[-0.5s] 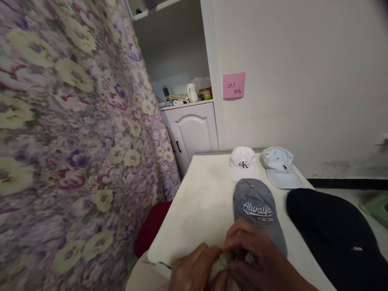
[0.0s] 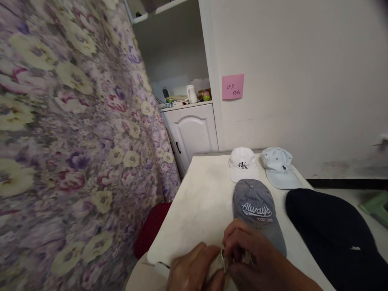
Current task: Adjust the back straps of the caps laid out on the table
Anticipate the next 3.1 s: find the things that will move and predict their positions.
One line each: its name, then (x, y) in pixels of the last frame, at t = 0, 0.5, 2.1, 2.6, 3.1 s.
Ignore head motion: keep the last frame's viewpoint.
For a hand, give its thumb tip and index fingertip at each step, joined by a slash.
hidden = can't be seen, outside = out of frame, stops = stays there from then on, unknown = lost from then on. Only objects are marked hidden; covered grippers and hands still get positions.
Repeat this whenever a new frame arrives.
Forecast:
right hand: (240, 270)/(231, 265) (239, 265)/(231, 262) (230, 255)/(228, 254) (234, 252)/(229, 253) (236, 248)/(232, 256)

